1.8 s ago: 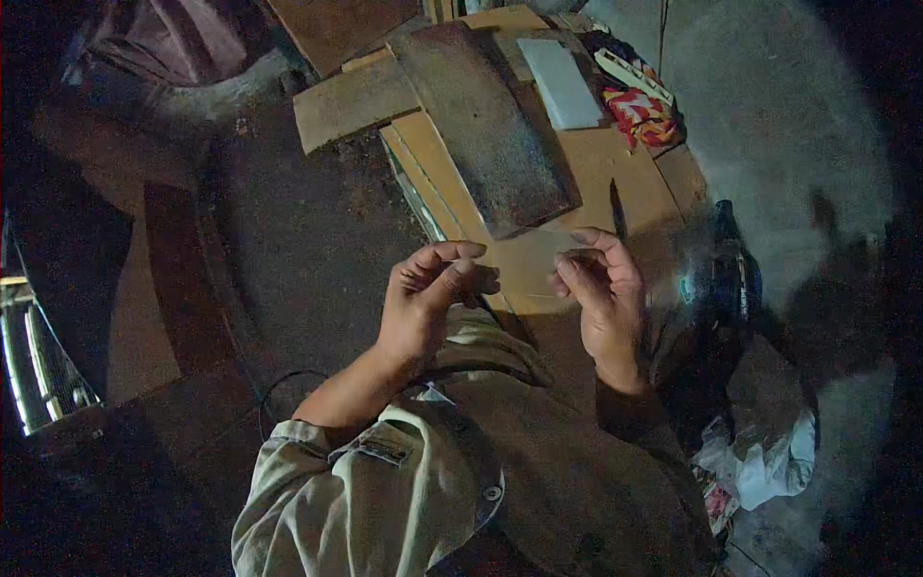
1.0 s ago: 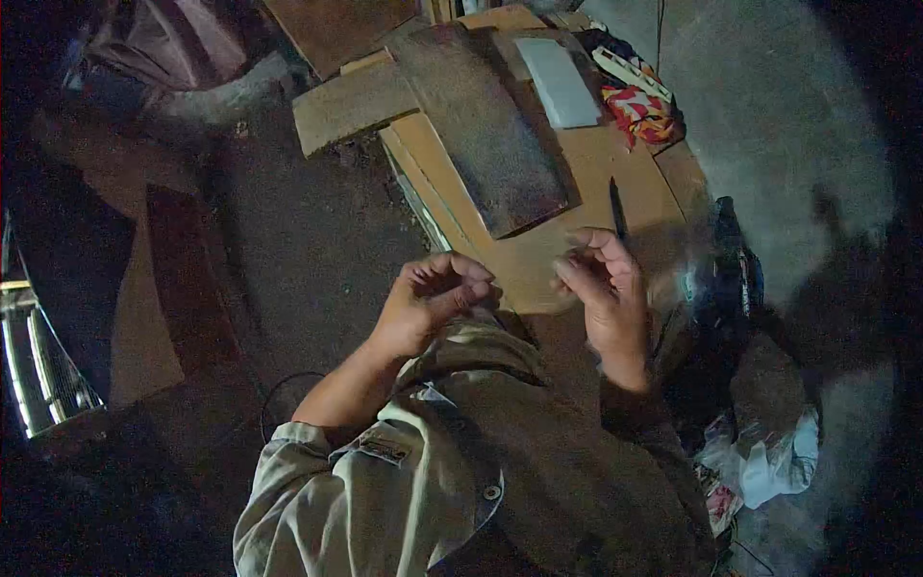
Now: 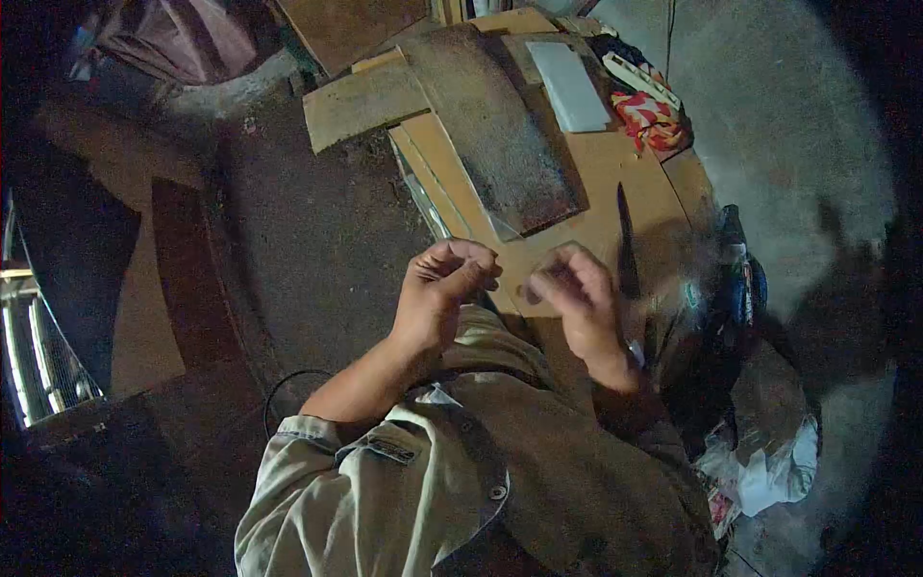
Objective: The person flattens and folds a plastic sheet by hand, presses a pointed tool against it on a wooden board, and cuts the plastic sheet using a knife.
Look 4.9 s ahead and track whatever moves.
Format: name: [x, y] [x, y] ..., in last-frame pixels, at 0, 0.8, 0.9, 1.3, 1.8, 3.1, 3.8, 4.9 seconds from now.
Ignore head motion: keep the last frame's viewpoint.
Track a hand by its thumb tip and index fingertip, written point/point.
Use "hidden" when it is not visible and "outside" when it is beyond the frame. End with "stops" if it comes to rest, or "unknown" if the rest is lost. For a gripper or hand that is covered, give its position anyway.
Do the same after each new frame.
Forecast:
knife with wooden handle: [626, 242] [626, 242] [626, 242] [626, 242] [626, 242] [608, 278] [590, 294] [495, 224]
clear plastic sheet: [516, 255] [524, 261] [523, 262] [518, 274] [506, 272] [496, 254] [494, 270] [428, 285]
left hand: [482, 259]/[487, 257] [459, 252]/[473, 253] [459, 252]/[473, 253] [474, 271]/[481, 274] [493, 276]/[503, 279] [479, 245]/[485, 269] [476, 255]/[486, 269] [432, 276]/[440, 280]
right hand: [534, 277]/[539, 271] [566, 252]/[576, 232] [565, 253]/[576, 232] [562, 269]/[565, 236] [523, 287]/[525, 272] [640, 322]/[646, 288] [637, 334]/[637, 301] [556, 259]/[560, 221]

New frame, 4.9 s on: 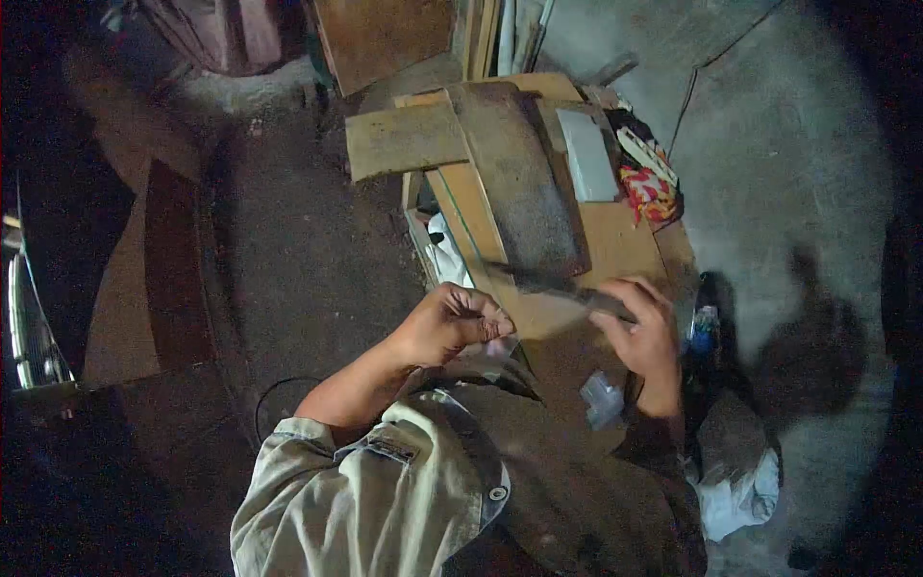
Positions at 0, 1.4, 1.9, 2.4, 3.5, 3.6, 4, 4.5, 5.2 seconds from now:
knife with wooden handle: [562, 290] [565, 123] [548, 221] [552, 212] [563, 224] [560, 216] [556, 209] [658, 187] [578, 211]
clear plastic sheet: [499, 332] [494, 222] [456, 164] [470, 177] [464, 179] [474, 189] [508, 233] [504, 247] [531, 256]
left hand: [505, 325]/[508, 328] [475, 218]/[479, 222] [443, 152]/[451, 163] [451, 161]/[458, 170] [451, 164]/[460, 170] [469, 177]/[478, 184] [504, 220]/[507, 224] [503, 232]/[506, 237] [518, 250]/[522, 259]
right hand: [596, 319]/[603, 291] [514, 213]/[533, 203] [574, 278]/[585, 252] [580, 269]/[590, 247] [589, 281]/[602, 259] [588, 275]/[599, 253] [580, 261]/[594, 242] [647, 230]/[655, 229] [546, 229]/[557, 228]

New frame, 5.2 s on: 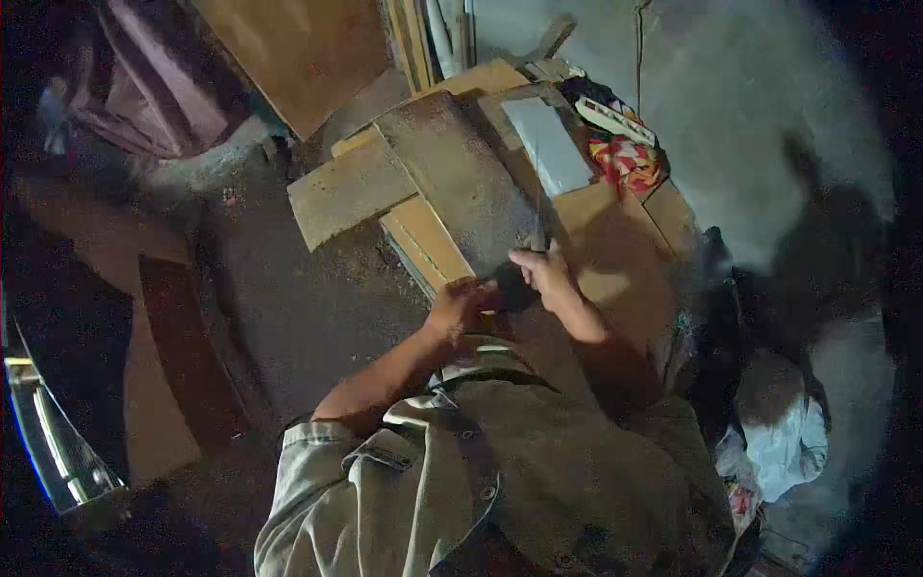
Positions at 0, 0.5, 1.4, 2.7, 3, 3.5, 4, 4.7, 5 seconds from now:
knife with wooden handle: [538, 231] [595, 230] [694, 323] [728, 270] [645, 243] [591, 221] [555, 231] [571, 221] [544, 215]
clear plastic sheet: [505, 286] [569, 286] hidden hidden hidden hidden hidden hidden hidden
clear plastic sheet: hidden hidden hidden [676, 302] [580, 305] [480, 280] [479, 274] [474, 255] [473, 270]
left hand: [487, 285]/[495, 293] [480, 296]/[481, 284] [460, 272]/[462, 269] [503, 292]/[507, 288] [524, 297]/[533, 279] [464, 288]/[470, 279] [440, 293]/[443, 276] [457, 289]/[462, 276] [456, 286]/[461, 283]
right hand: [514, 252]/[527, 244] [574, 234]/[584, 231] [673, 338]/[680, 341] [684, 291]/[683, 285] [606, 304]/[593, 289] [543, 294]/[545, 259] [510, 292]/[522, 271] [505, 274]/[530, 256] [495, 287]/[514, 265]

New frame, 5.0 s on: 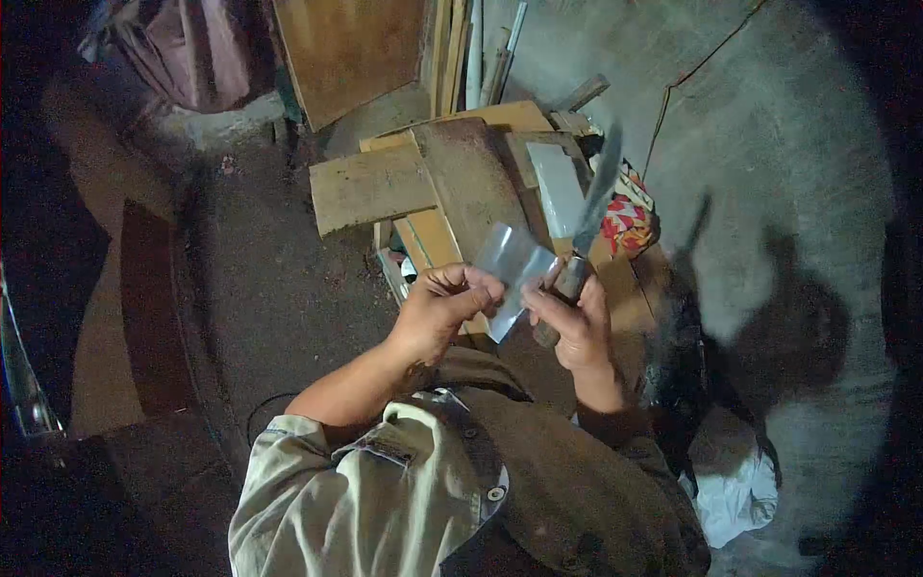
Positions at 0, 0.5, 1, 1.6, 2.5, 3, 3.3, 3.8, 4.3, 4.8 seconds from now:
knife with wooden handle: [584, 242] [546, 256] [585, 241] [596, 237] [533, 294] [525, 286] [522, 273] [551, 266] [551, 287] [585, 253]
clear plastic sheet: [511, 278] [491, 282] [498, 277] [520, 291] [463, 238] [454, 235] [476, 264] [496, 298] [512, 311] [511, 296]
left hand: [491, 290]/[494, 288] [479, 281]/[482, 276] [466, 271]/[472, 270] [488, 287]/[492, 286] [439, 233]/[443, 245] [429, 230]/[438, 241] [466, 260]/[471, 266] [479, 282]/[482, 288] [498, 333]/[499, 333] [499, 293]/[500, 296]
right hand: [531, 295]/[548, 280] [513, 321]/[531, 301] [535, 296]/[556, 276] [540, 289]/[565, 266] [550, 335]/[561, 311] [546, 328]/[564, 302] [540, 314]/[557, 289] [565, 299]/[579, 276] [527, 325]/[541, 301] [522, 297]/[542, 306]

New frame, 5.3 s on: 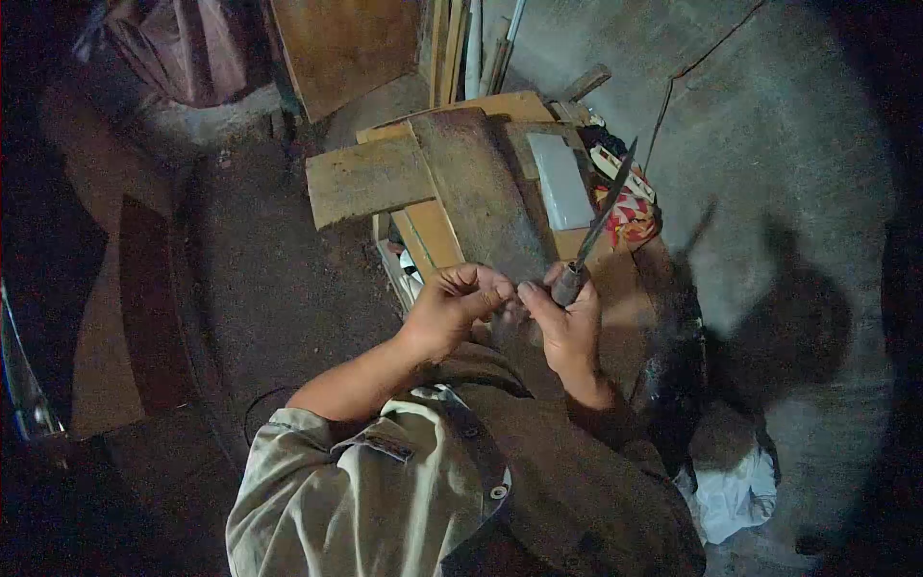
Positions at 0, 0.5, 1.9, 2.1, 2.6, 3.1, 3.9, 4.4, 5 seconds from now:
knife with wooden handle: [588, 242] [579, 288] [611, 268] [557, 270] [542, 253] [585, 276] [664, 388] stops
clear plastic sheet: [516, 306] [450, 263] [496, 335] [512, 317] [502, 281] [546, 321] hidden hidden hidden
left hand: [503, 287]/[507, 292] [434, 243]/[441, 247] [491, 329]/[494, 329] [503, 335]/[505, 329] [473, 333]/[474, 331] [466, 335]/[470, 333] [452, 351]/[454, 338] [446, 371]/[457, 350] [475, 373]/[480, 364]
right hand: [530, 284]/[547, 290] [584, 335]/[603, 317] [583, 287]/[591, 269] [524, 313]/[530, 290] [517, 259]/[528, 252] [560, 288]/[565, 286] [650, 403]/[658, 409] [652, 393]/[657, 402] [654, 392]/[657, 404]

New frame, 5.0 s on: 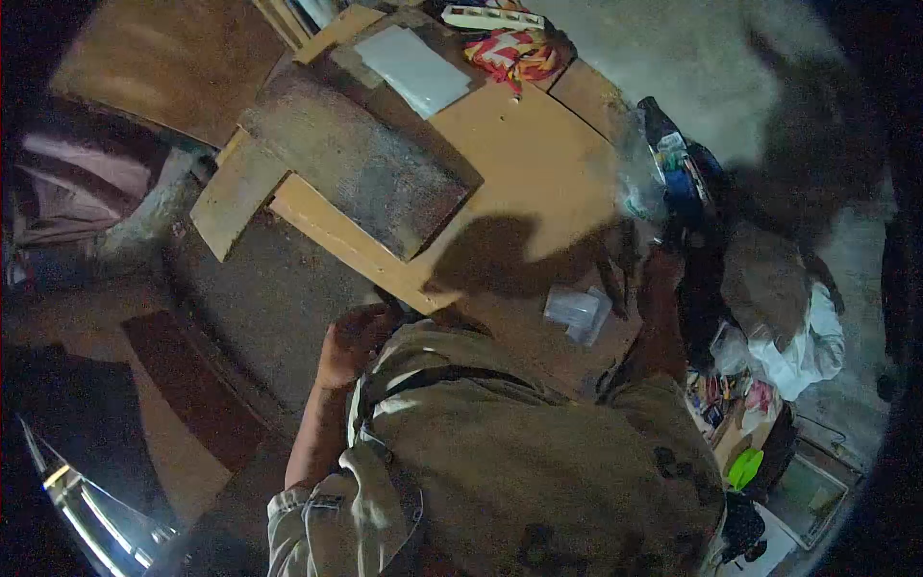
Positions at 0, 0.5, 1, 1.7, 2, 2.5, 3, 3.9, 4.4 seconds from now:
knife with wooden handle: [666, 231] [685, 238] [433, 242] [416, 251] [404, 244] [366, 245] [349, 243] [370, 310] [361, 305]
clear plastic sheet: hidden hidden [396, 300] [343, 314] [327, 314] [330, 337] [330, 333] [241, 295] [265, 297]
left hand: [365, 325]/[382, 308] [373, 320]/[380, 299] [346, 304]/[357, 285] [312, 325]/[305, 298] [296, 332]/[287, 303] [299, 352]/[305, 337] [308, 341]/[321, 344] [230, 321]/[250, 319] [254, 327]/[270, 322]
right hand: [650, 239]/[663, 251] [653, 242]/[651, 248] [425, 314]/[437, 306] [369, 314]/[375, 302] [358, 303]/[364, 292] [341, 314]/[347, 303] [332, 311]/[341, 306] [399, 339]/[407, 310] [391, 335]/[403, 307]

